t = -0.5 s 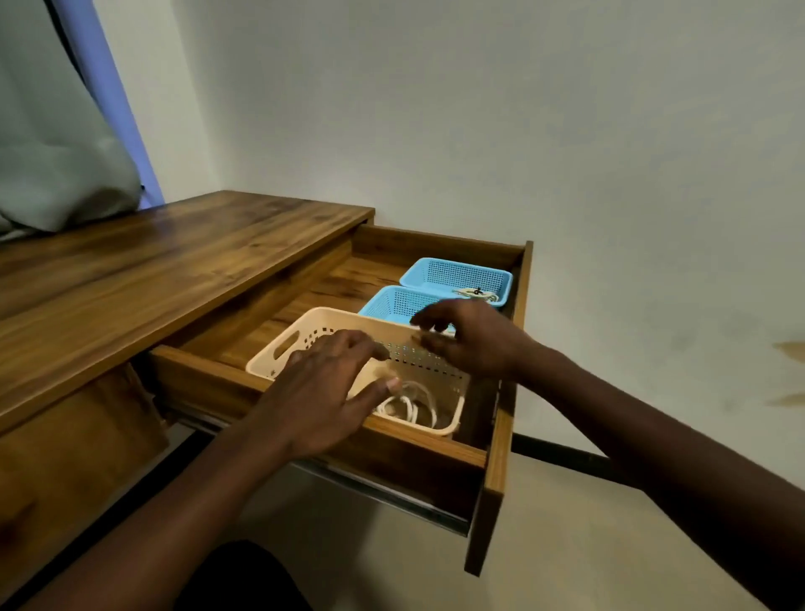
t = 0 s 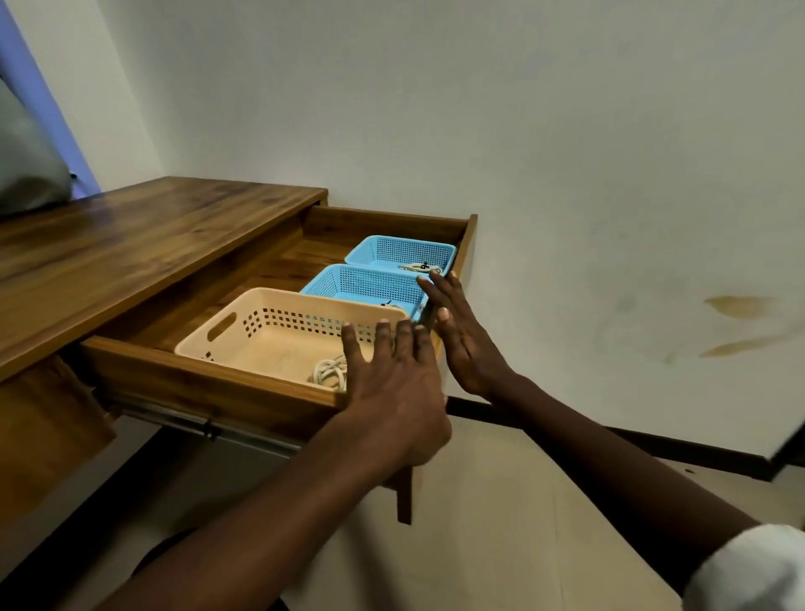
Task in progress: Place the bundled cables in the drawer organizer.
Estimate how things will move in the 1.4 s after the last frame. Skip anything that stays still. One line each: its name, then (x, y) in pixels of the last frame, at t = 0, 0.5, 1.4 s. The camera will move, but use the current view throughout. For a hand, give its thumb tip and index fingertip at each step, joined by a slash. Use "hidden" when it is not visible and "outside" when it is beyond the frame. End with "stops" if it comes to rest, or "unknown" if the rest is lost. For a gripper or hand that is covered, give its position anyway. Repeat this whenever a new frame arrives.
wooden desk drawer: (314, 328) (272, 304) (206, 276)
left hand: (439, 393)/(421, 311) (280, 340)/(198, 262) (121, 318)/(59, 277)
right hand: (440, 306)/(429, 279) (279, 293)/(271, 262) (94, 282)/(101, 275)

